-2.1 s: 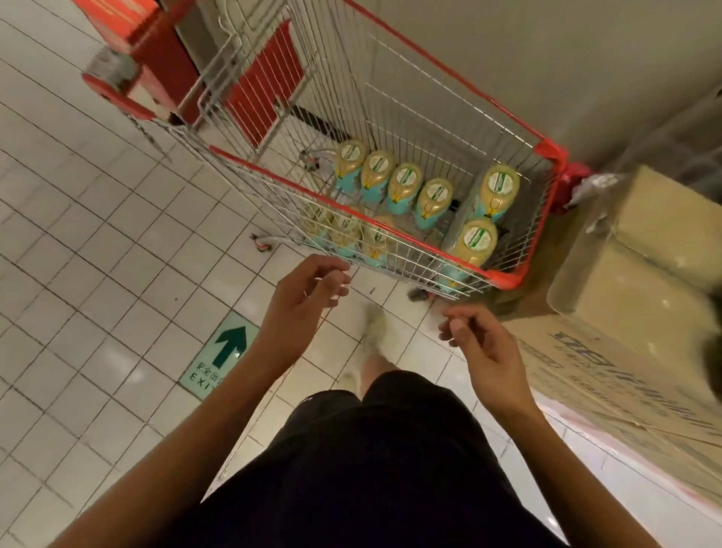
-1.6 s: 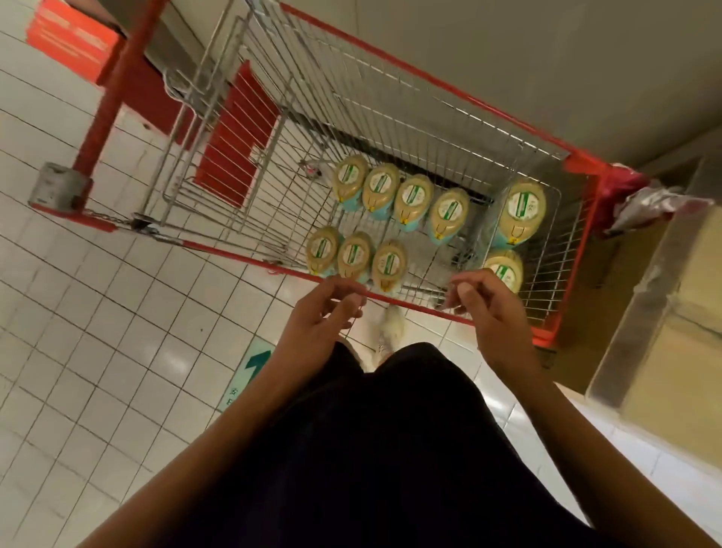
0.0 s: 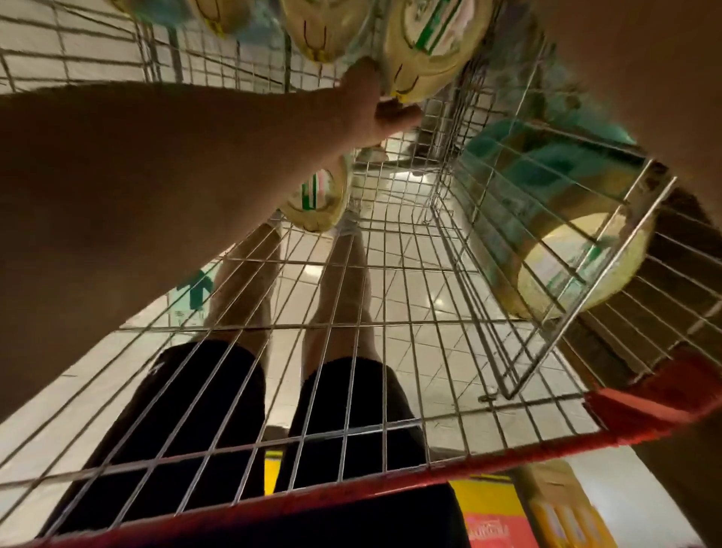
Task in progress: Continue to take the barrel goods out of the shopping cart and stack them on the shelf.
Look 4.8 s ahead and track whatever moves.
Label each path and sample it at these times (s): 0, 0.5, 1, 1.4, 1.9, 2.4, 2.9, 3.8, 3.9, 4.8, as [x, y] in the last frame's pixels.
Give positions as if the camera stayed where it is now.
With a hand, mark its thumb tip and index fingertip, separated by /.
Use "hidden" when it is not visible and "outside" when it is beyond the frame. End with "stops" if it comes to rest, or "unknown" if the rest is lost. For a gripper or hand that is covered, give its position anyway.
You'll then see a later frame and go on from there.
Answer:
teal barrel with gold lid: hidden hidden [305, 73] [135, 318] hidden outside outside hidden hidden hidden

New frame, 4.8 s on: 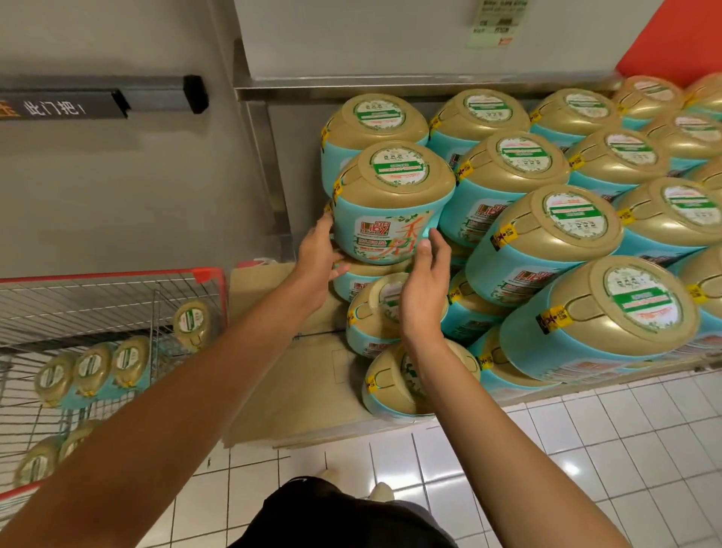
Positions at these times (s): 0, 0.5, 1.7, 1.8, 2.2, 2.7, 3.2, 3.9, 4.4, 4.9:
teal barrel with gold lid: [131, 364] [131, 364] [131, 364] [131, 364] [131, 364] [131, 364] [134, 359] [164, 373] [130, 365] [26, 358]
left hand: [330, 215]/[338, 223] [246, 351]/[266, 339] outside outside outside [22, 389]/[32, 394] [122, 392]/[121, 391] [127, 380]/[147, 377] [79, 360]/[98, 357] outside
right hand: [427, 242]/[434, 230] [388, 311]/[362, 308] outside outside outside [58, 346]/[47, 357] [125, 337]/[120, 337] [144, 335]/[137, 348] [122, 327]/[121, 335] outside

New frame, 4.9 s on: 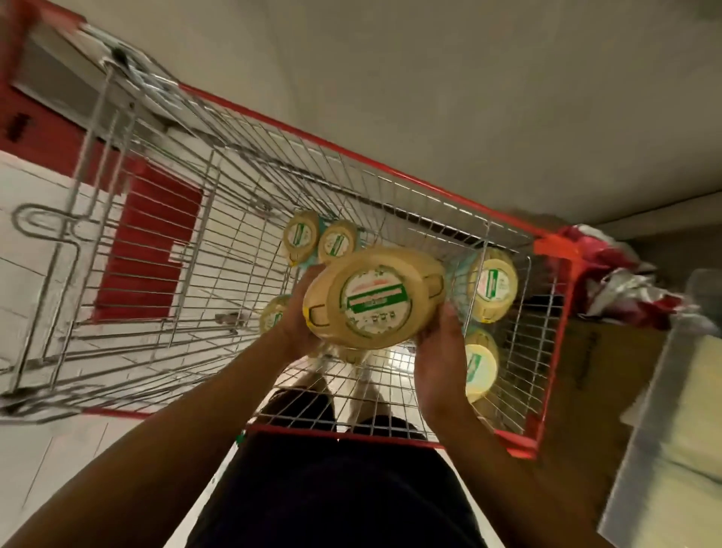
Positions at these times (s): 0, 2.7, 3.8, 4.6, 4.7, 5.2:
teal barrel with gold lid: [373, 297] outside outside outside stops
left hand: [328, 272]/[357, 278] outside outside outside outside outside

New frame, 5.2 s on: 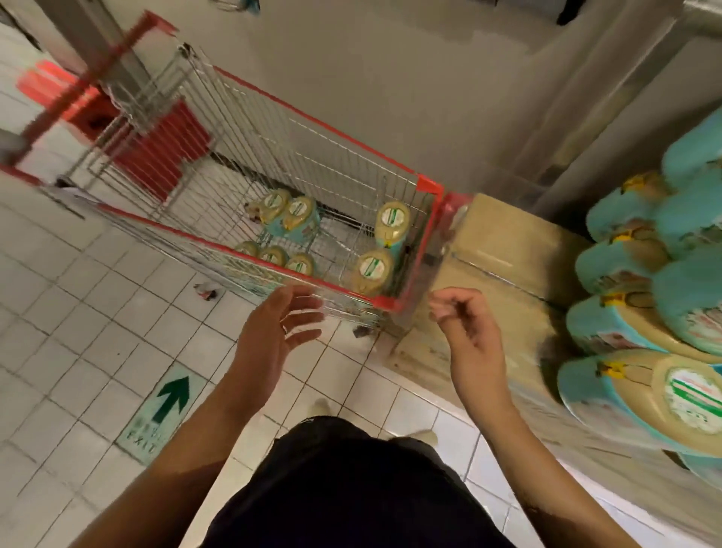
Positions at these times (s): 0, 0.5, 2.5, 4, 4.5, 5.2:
teal barrel with gold lid: [299, 268] [299, 268] [305, 278] [264, 164] [238, 186] [341, 372]
left hand: [285, 287]/[314, 289] [161, 269]/[191, 266] [293, 280]/[304, 284] [242, 168]/[263, 172] [235, 179]/[243, 189] [346, 321]/[356, 345]
right hand: [438, 312]/[432, 301] [324, 281]/[319, 274] [316, 257]/[310, 261] [294, 140]/[275, 137] [271, 182]/[252, 164] [383, 429]/[371, 382]

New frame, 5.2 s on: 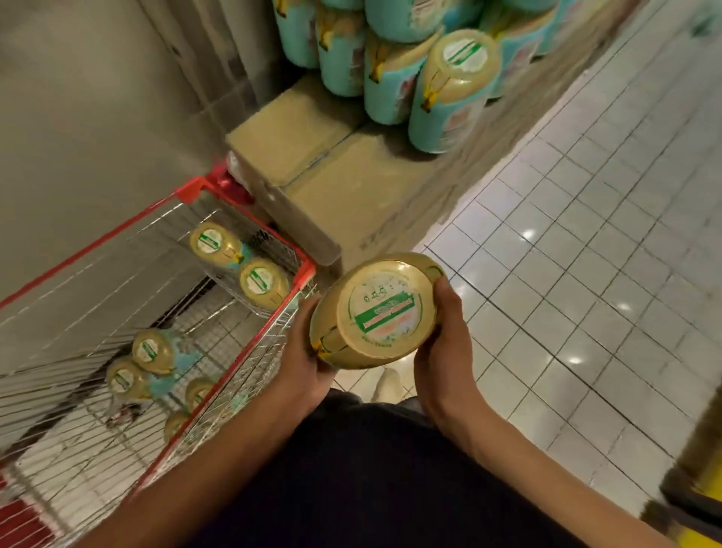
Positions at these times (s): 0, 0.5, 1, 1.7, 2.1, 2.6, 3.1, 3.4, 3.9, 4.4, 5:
teal barrel with gold lid: [376, 311] [489, 158] outside outside outside outside outside outside hidden hidden hidden
left hand: [323, 297]/[346, 299] [424, 160]/[430, 189] [422, 43]/[446, 43] [410, 36]/[424, 26] [412, 37]/[401, 46] [426, 38]/[430, 26] [403, 133]/[425, 123] [364, 229]/[387, 210] [299, 472]/[314, 437] [207, 542]/[221, 506] [37, 530]/[44, 499]
right hand: [441, 277]/[398, 276] [563, 124]/[510, 124] outside outside outside [547, 15]/[532, 10] [524, 76]/[510, 80] [468, 135]/[459, 143] [361, 302]/[358, 321] [266, 360]/[262, 382] [52, 358]/[44, 380]

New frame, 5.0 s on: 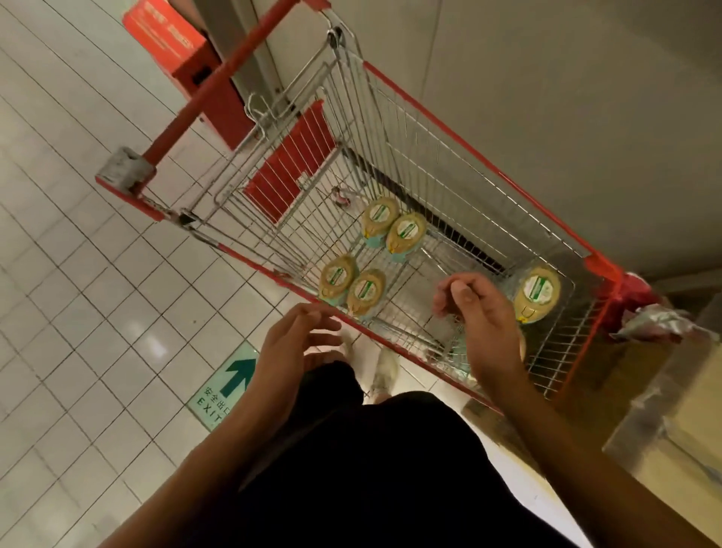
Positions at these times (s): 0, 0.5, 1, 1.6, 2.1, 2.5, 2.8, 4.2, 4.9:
teal barrel with gold lid: [365, 293] [365, 293] [365, 293] [366, 294] [374, 290] [382, 282] [390, 262] [573, 365] outside
left hand: [313, 312]/[337, 313] [355, 250]/[359, 253] [336, 284]/[338, 294] [350, 294]/[357, 297] [358, 287]/[371, 295] [366, 278]/[380, 282] [374, 252]/[391, 266] [545, 304]/[560, 339] [696, 459]/[718, 492]
right hand: [456, 286]/[438, 292] [412, 218]/[400, 218] [392, 248]/[388, 248] [387, 279]/[380, 288] [393, 270]/[385, 281] [402, 261]/[392, 266] [417, 241]/[405, 245] [648, 439]/[597, 417] outside

